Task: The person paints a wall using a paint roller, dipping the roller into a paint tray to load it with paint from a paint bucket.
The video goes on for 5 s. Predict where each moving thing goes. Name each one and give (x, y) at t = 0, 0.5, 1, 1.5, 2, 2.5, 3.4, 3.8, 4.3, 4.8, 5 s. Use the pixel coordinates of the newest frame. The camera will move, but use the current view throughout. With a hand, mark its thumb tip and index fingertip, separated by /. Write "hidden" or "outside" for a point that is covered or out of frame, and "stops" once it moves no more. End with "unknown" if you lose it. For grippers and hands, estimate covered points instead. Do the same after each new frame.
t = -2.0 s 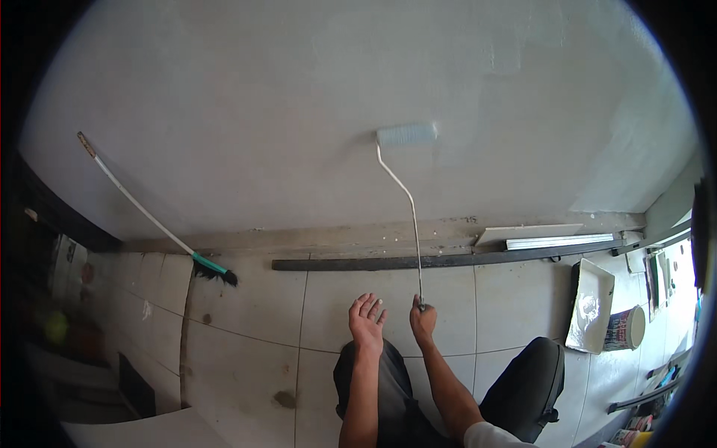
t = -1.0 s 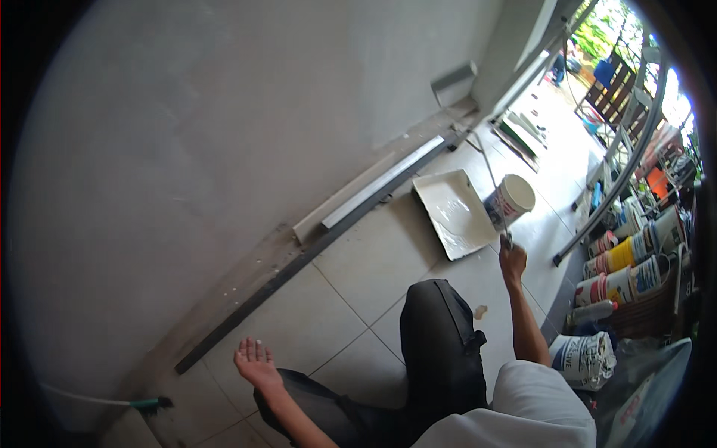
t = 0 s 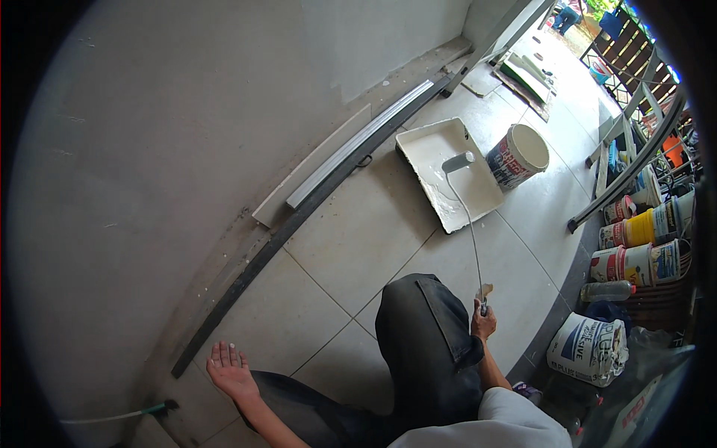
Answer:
long-handled paint roller: (469, 222) (456, 236) (457, 233) (469, 234) (507, 240) (495, 211) (480, 224) (477, 216) (486, 216) (323, 52) (264, 37)
left hand: (206, 358)/(215, 344) (206, 358)/(215, 345) (208, 351)/(216, 337) (209, 353)/(219, 340) (214, 348)/(224, 334) (219, 339)/(229, 327) (213, 345)/(223, 333) (224, 334)/(234, 324) (231, 324)/(240, 316) (233, 328)/(242, 320) (234, 329)/(243, 322)
right hand: (476, 301)/(482, 314) (468, 306)/(476, 317) (470, 305)/(476, 318) (483, 300)/(478, 318) (548, 305)/(552, 312) (532, 264)/(539, 278) (507, 297)/(513, 307) (498, 289)/(501, 297) (500, 300)/(497, 319) (412, 188)/(421, 194) (366, 175)/(377, 177)

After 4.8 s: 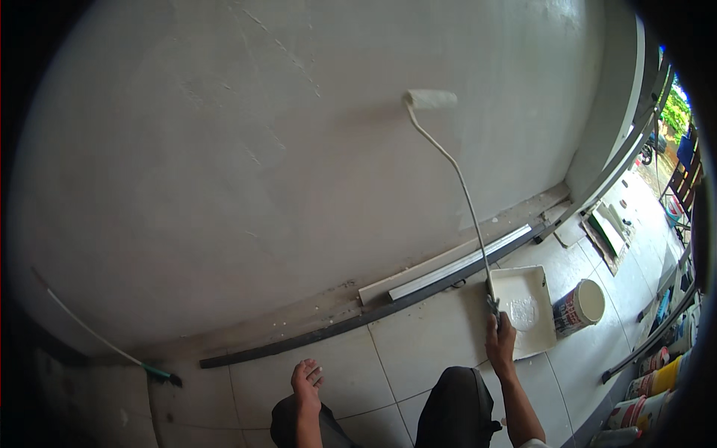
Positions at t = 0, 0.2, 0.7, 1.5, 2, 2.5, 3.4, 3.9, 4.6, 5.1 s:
long-handled paint roller: (465, 190) (433, 166) (445, 172) (454, 128) (431, 185) (371, 149) (344, 185) (249, 27) (259, 27) outside
left hand: (302, 363)/(310, 362) (302, 364)/(310, 363) (295, 369)/(304, 368) (297, 365)/(306, 363) (305, 361)/(314, 360) (296, 360)/(305, 359) (297, 356)/(307, 356) (294, 355)/(305, 354) (291, 356)/(302, 355) (287, 356)/(299, 355)
right hand: (492, 316)/(495, 323) (467, 298)/(473, 301) (472, 290)/(478, 294) (531, 242)/(538, 238) (481, 304)/(489, 306) (411, 300)/(422, 304) (380, 335)/(392, 333) (293, 201)/(317, 212) (309, 195)/(332, 217) (304, 25)/(333, 54)

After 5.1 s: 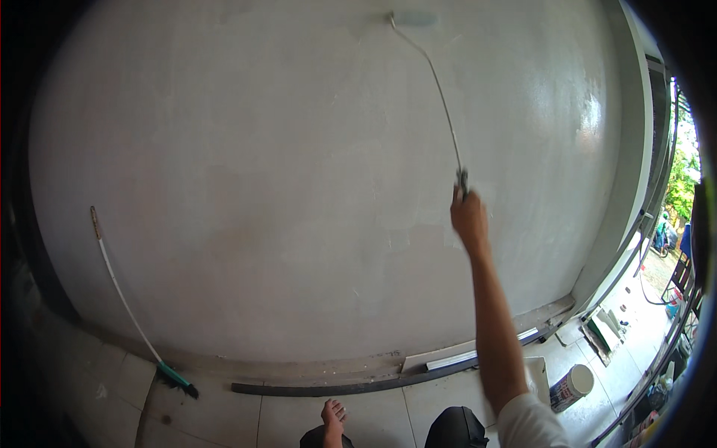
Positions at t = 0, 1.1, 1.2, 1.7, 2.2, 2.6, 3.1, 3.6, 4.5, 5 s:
long-handled paint roller: (441, 94) (474, 162) (473, 224) (476, 240) (504, 234) (492, 284) (499, 302) (525, 258) (500, 307) (507, 299)
right hand: (457, 186)/(462, 205) (475, 256)/(477, 268) (472, 312)/(473, 321) (466, 325)/(463, 336) (511, 311)/(511, 322) (488, 355)/(488, 367) (504, 370)/(505, 378) (537, 329)/(540, 351) (507, 371)/(507, 383) (517, 361)/(518, 378)

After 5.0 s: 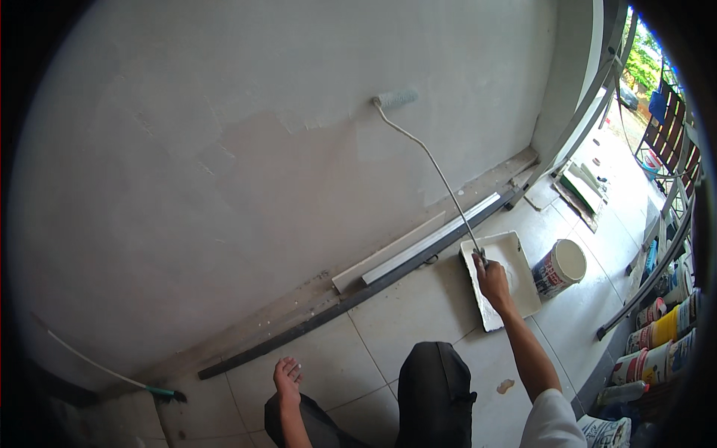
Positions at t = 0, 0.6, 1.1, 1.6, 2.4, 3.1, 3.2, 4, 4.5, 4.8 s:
long-handled paint roller: (438, 170) (439, 201) (414, 220) (395, 180) (304, 165) (318, 223) (296, 176) (266, 189) (299, 244) (310, 263)
left hand: (280, 359)/(290, 357) (280, 366)/(273, 361) (294, 361)/(290, 359) (302, 360)/(296, 359) (300, 357)/(297, 356) (296, 355)/(294, 355) (296, 356)/(294, 357) (289, 362)/(287, 361) (291, 360)/(291, 360) (288, 367)/(286, 368)
right hand: (476, 255)/(484, 274) (486, 274)/(493, 289) (453, 296)/(456, 300) (464, 266)/(471, 272) (343, 283)/(352, 298) (353, 327)/(361, 333) (333, 300)/(344, 311) (321, 312)/(331, 326) (336, 340)/(346, 353) (341, 341)/(353, 354)

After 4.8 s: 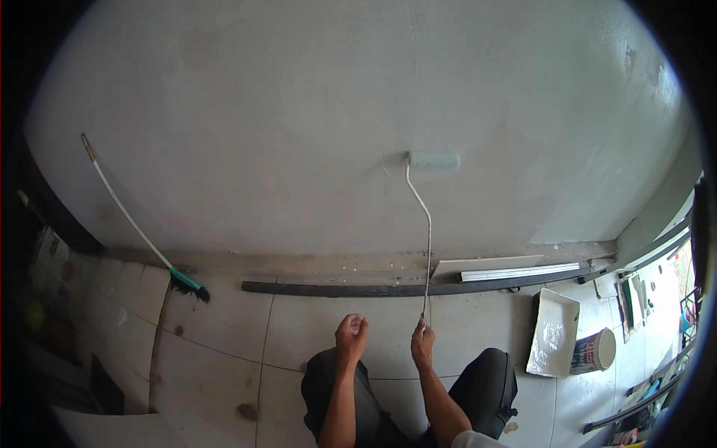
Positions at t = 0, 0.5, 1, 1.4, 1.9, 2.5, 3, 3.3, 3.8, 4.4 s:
long-handled paint roller: (430, 235) (434, 200) (477, 192) (476, 181) (468, 170) (477, 173) (503, 224) (487, 215) (487, 201) (486, 223)
left hand: (366, 319)/(361, 319) (371, 330)/(365, 328) (375, 333)/(369, 331) (379, 336)/(373, 334) (384, 336)/(379, 333) (380, 335)/(375, 333) (384, 330)/(379, 329) (397, 325)/(391, 324) (404, 327)/(399, 326) (413, 330)/(408, 329)
right hand: (421, 318)/(419, 335) (424, 280)/(422, 290) (440, 273)/(441, 275) (422, 257)/(434, 254) (412, 242)/(421, 240) (415, 255)/(430, 246) (467, 303)/(455, 317) (483, 302)/(475, 316) (485, 291)/(478, 302) (482, 301)/(475, 317)

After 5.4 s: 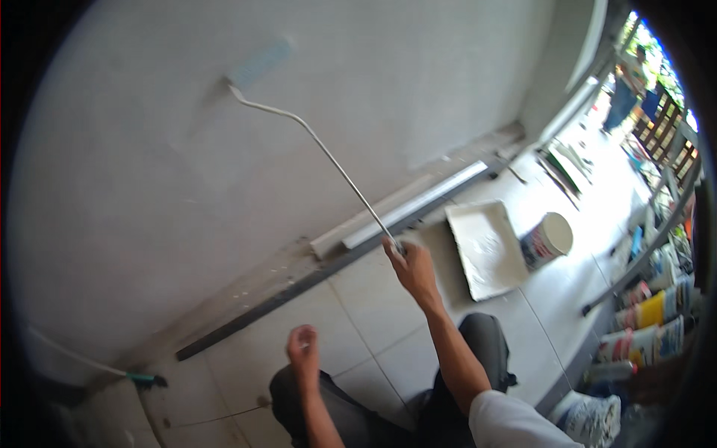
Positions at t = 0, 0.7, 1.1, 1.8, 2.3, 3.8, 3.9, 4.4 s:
long-handled paint roller: (320, 144) (536, 296) (525, 281) (523, 287) (515, 318) (388, 181) (391, 196) (380, 234)
left hand: (315, 329)/(313, 328) (308, 333)/(306, 331) (333, 333)/(329, 331) (367, 342)/(362, 339) (359, 338)/(354, 335) (316, 350)/(309, 348) (313, 353)/(306, 352) (306, 364)/(299, 361)
right hand: (391, 243)/(404, 262) (565, 339)/(574, 356) (548, 324)/(554, 334) (543, 343)/(548, 352) (522, 376)/(526, 382) (426, 270)/(435, 276) (426, 280)/(434, 286) (420, 294)/(421, 303)

